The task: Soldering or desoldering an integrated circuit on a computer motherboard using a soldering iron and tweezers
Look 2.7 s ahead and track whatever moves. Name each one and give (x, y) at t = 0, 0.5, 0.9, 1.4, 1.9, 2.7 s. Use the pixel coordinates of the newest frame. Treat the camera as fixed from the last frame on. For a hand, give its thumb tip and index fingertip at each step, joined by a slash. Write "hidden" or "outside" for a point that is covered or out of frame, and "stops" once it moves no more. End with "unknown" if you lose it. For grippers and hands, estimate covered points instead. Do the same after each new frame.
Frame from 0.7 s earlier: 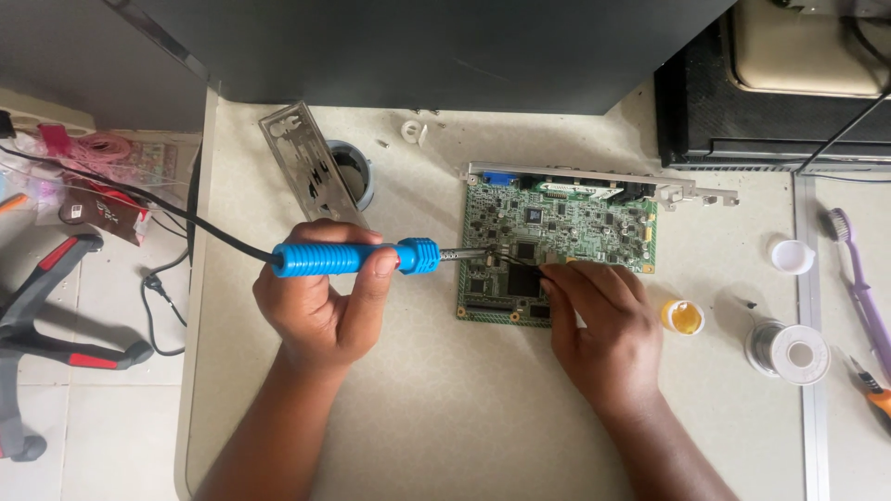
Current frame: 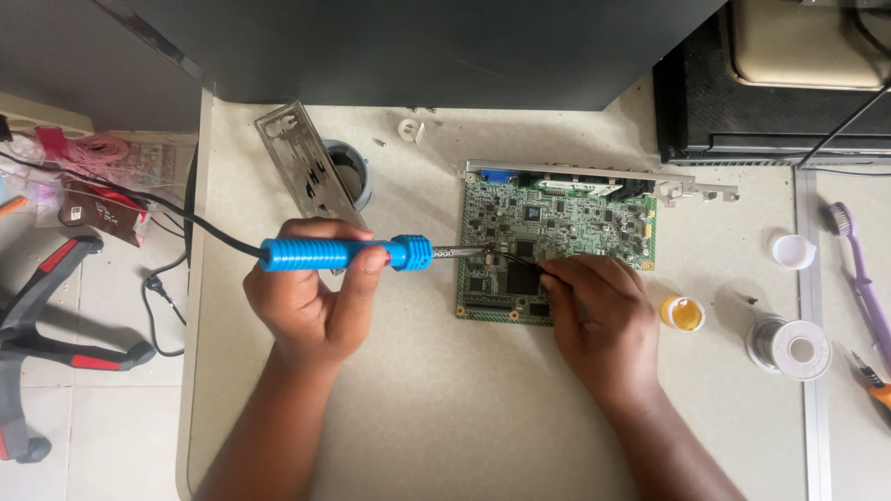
blue soldering iron: (370, 253) (360, 238) (367, 245) (369, 252) (371, 253) (366, 242)
left hand: (375, 247)/(361, 245) (362, 232)/(355, 229) (364, 244)/(356, 229) (372, 248)/(361, 238) (370, 248)/(364, 238) (367, 232)/(362, 232)

